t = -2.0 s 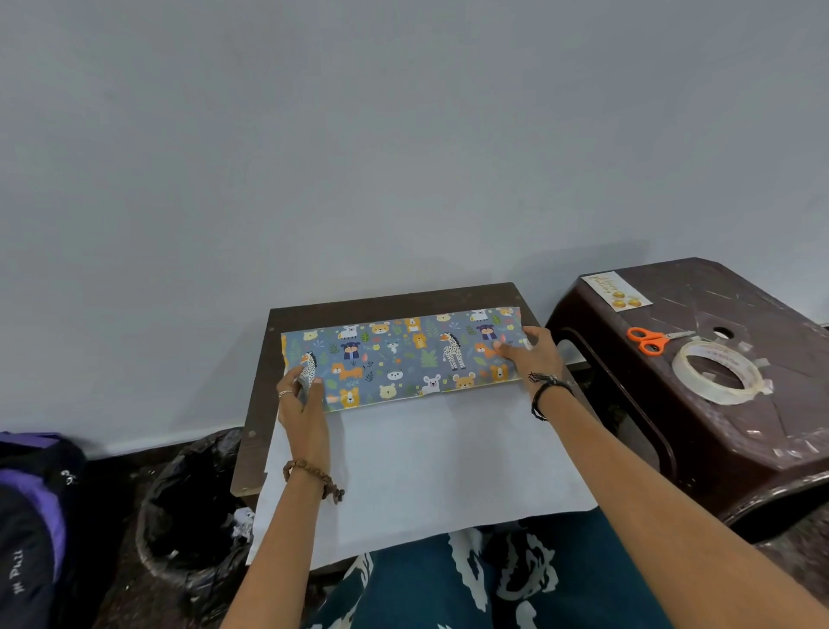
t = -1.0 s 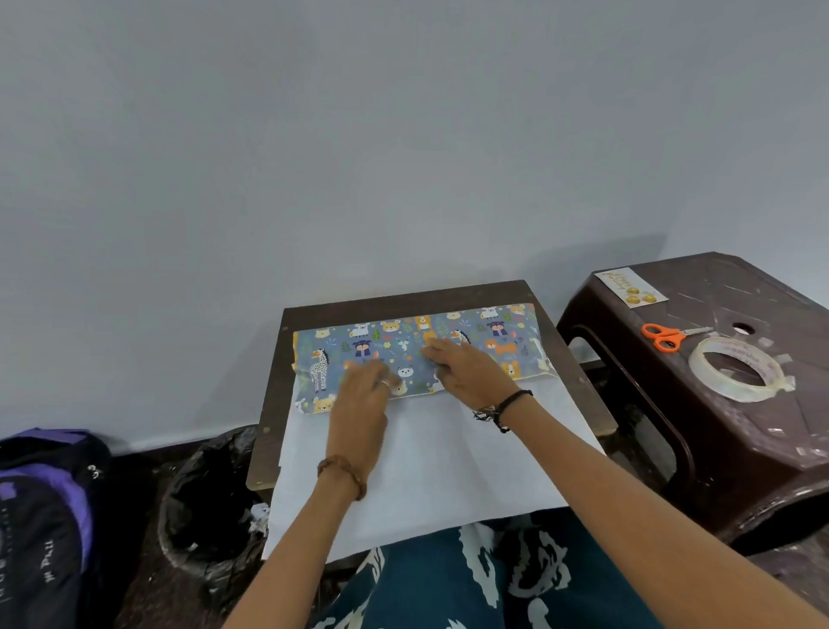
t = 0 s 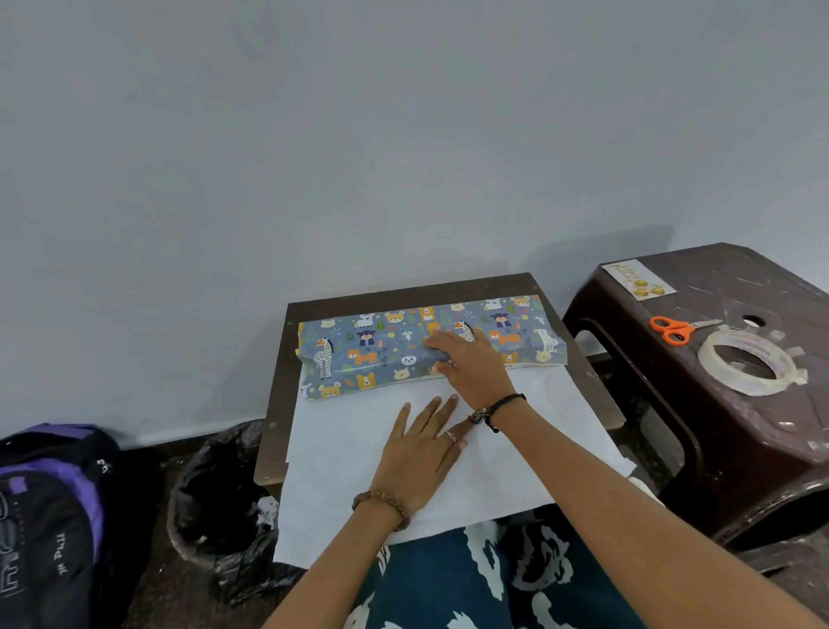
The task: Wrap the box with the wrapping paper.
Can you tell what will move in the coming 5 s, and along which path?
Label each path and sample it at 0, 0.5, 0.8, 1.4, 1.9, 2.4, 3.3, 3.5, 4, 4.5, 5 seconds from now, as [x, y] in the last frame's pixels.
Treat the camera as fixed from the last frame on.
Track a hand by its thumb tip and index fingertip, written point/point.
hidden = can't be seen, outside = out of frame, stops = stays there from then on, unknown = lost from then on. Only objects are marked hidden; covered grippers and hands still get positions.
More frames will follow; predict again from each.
box in blue animal-print wrapping paper: [425, 348] [421, 342] [424, 343] [429, 341] [427, 336] [427, 336] [426, 338] [426, 338] [424, 338] [373, 342] [371, 340]
left hand: [460, 437]/[473, 407] [390, 376]/[393, 323] [370, 375]/[384, 325] [445, 361]/[437, 316] [404, 362]/[404, 315] [363, 348]/[408, 314] [424, 359]/[429, 310] [423, 360]/[428, 310] [421, 362]/[425, 311] [374, 366]/[375, 315] [376, 362]/[371, 318]
right hand: [437, 357]/[426, 333] [437, 357]/[430, 334] [447, 357]/[451, 322] [460, 356]/[468, 312] [456, 352]/[464, 308] [475, 349]/[468, 305] [461, 319]/[464, 297] [497, 320]/[499, 298] [509, 330]/[538, 329] [453, 330]/[478, 334] [620, 330]/[639, 316]

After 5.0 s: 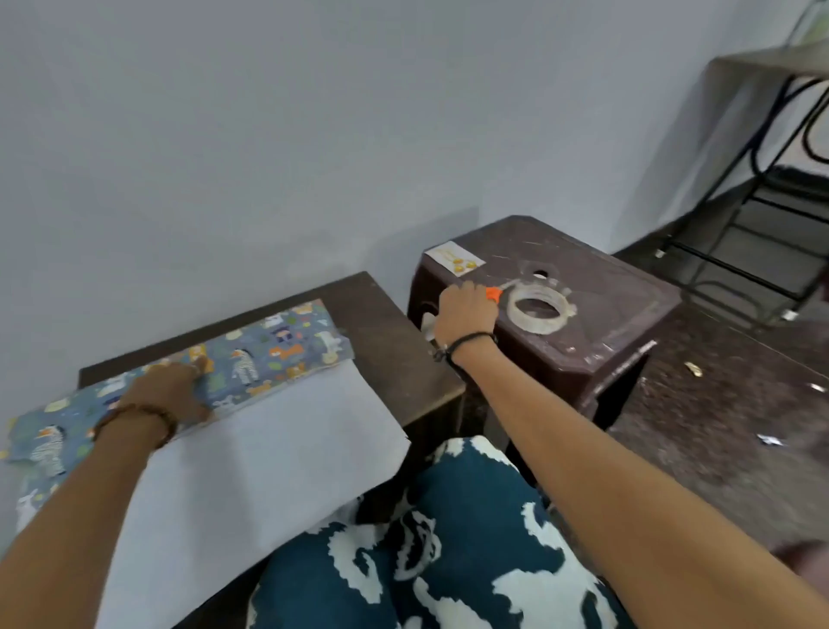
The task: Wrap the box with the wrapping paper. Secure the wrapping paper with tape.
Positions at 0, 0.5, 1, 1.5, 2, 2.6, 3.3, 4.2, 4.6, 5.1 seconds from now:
roll of clear tape: [539, 307] [545, 304] [493, 275] [386, 335] stops
orange-handled scissors: [495, 292] [495, 292] [495, 292] [495, 292] [493, 291] [490, 289] [399, 290] [341, 394] [265, 388] [265, 388]
left hand: [213, 405]/[197, 359] [211, 405]/[193, 364] [209, 407]/[195, 371] [206, 407]/[197, 353] [234, 386]/[224, 358] [477, 282]/[467, 279] [376, 290]/[380, 292] [255, 385]/[248, 348] [270, 455]/[276, 417] [266, 448]/[270, 406]
right hand: [441, 306]/[454, 290] [524, 310]/[527, 299] [478, 287]/[481, 276] [382, 340]/[391, 340] [450, 288]/[450, 291] [481, 287]/[496, 290] [403, 293]/[409, 287] [367, 347]/[358, 342] [217, 388]/[196, 365] [209, 391]/[181, 363]

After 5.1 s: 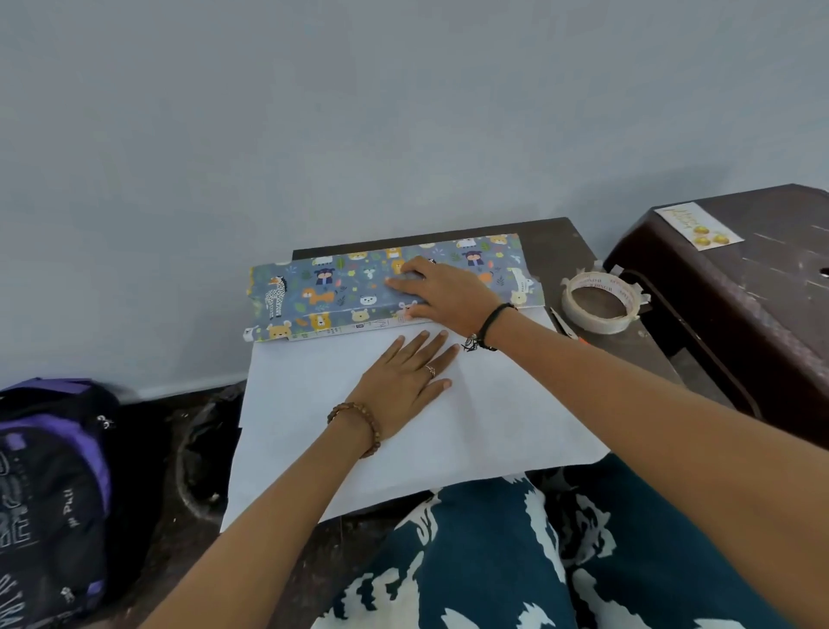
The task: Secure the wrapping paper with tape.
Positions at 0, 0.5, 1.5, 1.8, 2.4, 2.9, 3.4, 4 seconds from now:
left hand: [445, 376]/[454, 335] [447, 378]/[458, 338] [374, 325]/[395, 282] [383, 344]/[409, 313] [404, 321]/[411, 304] [412, 330]/[406, 265] [411, 322]/[413, 272] [420, 286]/[434, 264]
right hand: [404, 303]/[384, 269] [408, 305]/[387, 272] [450, 312]/[435, 268] [438, 316]/[426, 274] [431, 311]/[418, 278] [431, 311]/[426, 271] [431, 312]/[426, 265] [551, 257]/[529, 253]

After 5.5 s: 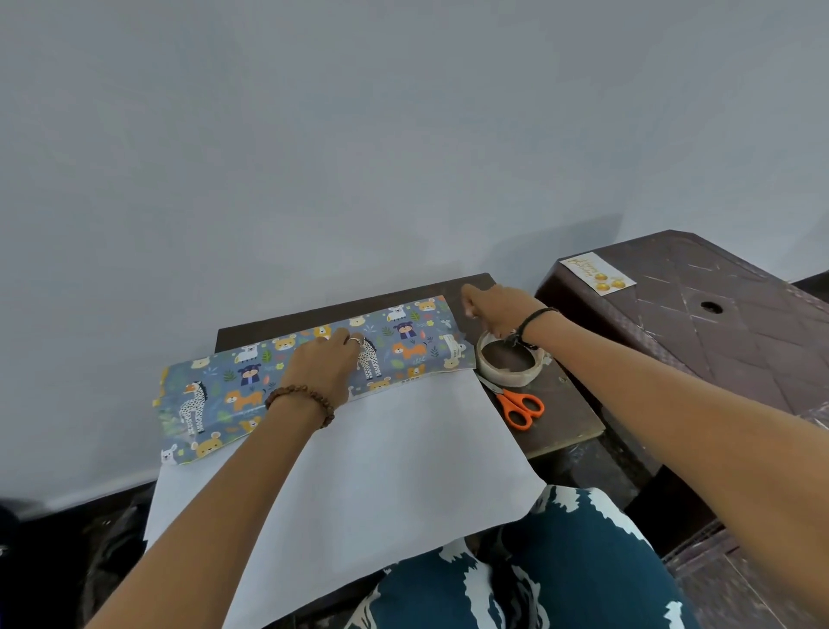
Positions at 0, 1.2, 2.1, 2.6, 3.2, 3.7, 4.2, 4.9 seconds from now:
left hand: [338, 365]/[354, 331] [347, 394]/[345, 361] stops
right hand: [482, 311]/[473, 309] [359, 390]/[368, 396] [351, 415]/[357, 413] [353, 389]/[361, 388] [367, 420]/[357, 405] [366, 402]/[365, 394] [357, 414]/[356, 413] [363, 411]/[360, 407]

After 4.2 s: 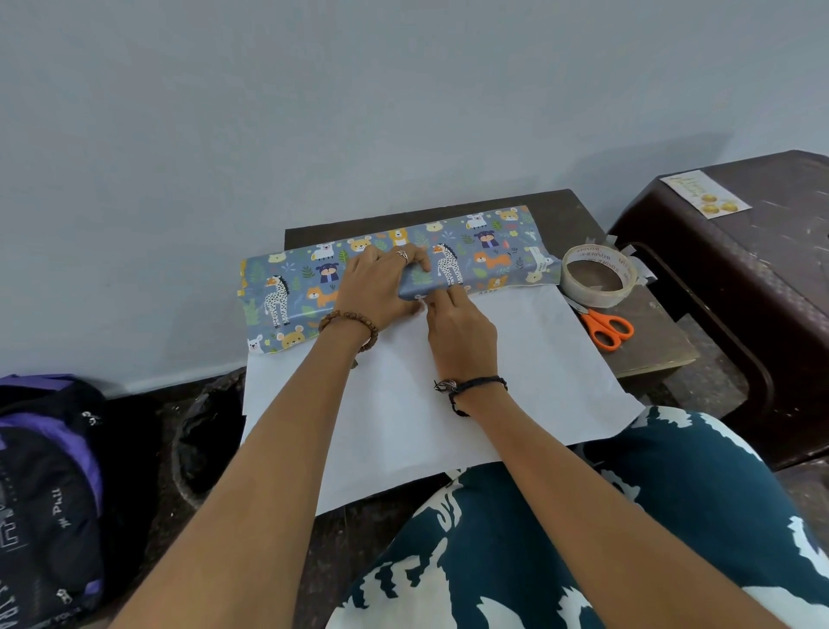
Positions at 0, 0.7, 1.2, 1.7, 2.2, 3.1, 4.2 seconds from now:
box in blue animal-print wrapping paper: [398, 274] [399, 273] [399, 274] [399, 273] [399, 274] [405, 274] [410, 254]
left hand: [422, 301]/[423, 266] [425, 305]/[421, 266] [429, 307]/[424, 267] [421, 316]/[422, 269] [430, 294]/[422, 267] [423, 331]/[440, 271] [412, 172]/[408, 148]
right hand: [434, 322]/[435, 319] [440, 319]/[438, 314] [435, 318]/[434, 317] [439, 344]/[431, 335] [441, 321]/[416, 301] [453, 335]/[441, 319] [464, 215]/[478, 195]

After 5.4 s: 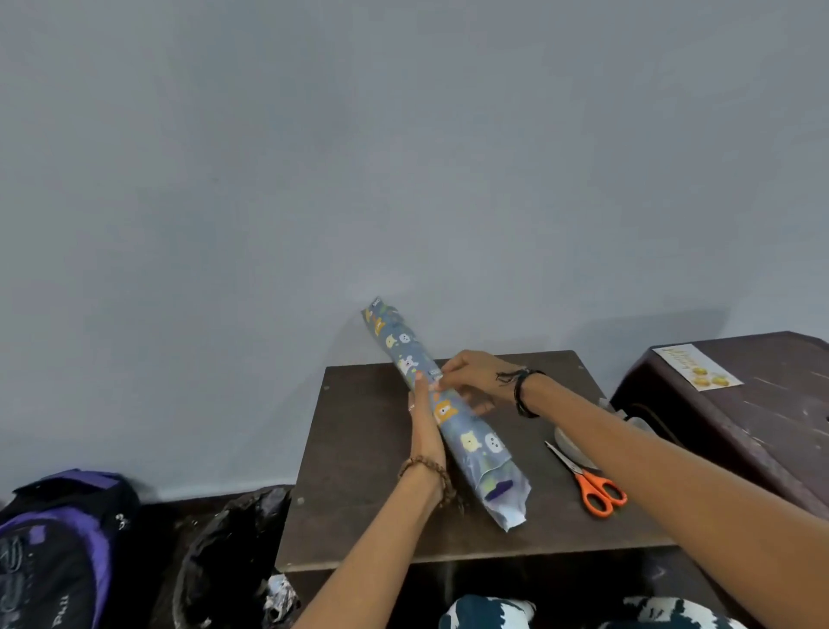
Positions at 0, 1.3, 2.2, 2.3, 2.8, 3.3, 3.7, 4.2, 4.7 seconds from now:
box in blue animal-print wrapping paper: [438, 399] [435, 440] [416, 424] [417, 425] [416, 422] [414, 420] [398, 411] [424, 379] [423, 423]
left hand: [430, 371]/[438, 378] [402, 451]/[400, 451] [427, 454]/[431, 450] [428, 455]/[429, 443] [412, 441]/[405, 438] [402, 430]/[404, 429] [381, 446]/[359, 459] [413, 371]/[372, 364] [447, 398]/[431, 375]
right hand: [431, 383]/[443, 387] [443, 437]/[444, 389] [433, 472]/[426, 440] [436, 451]/[433, 430] [437, 438]/[440, 423] [436, 439]/[428, 372] [415, 446]/[419, 362] [425, 400]/[456, 356] [413, 470]/[429, 462]

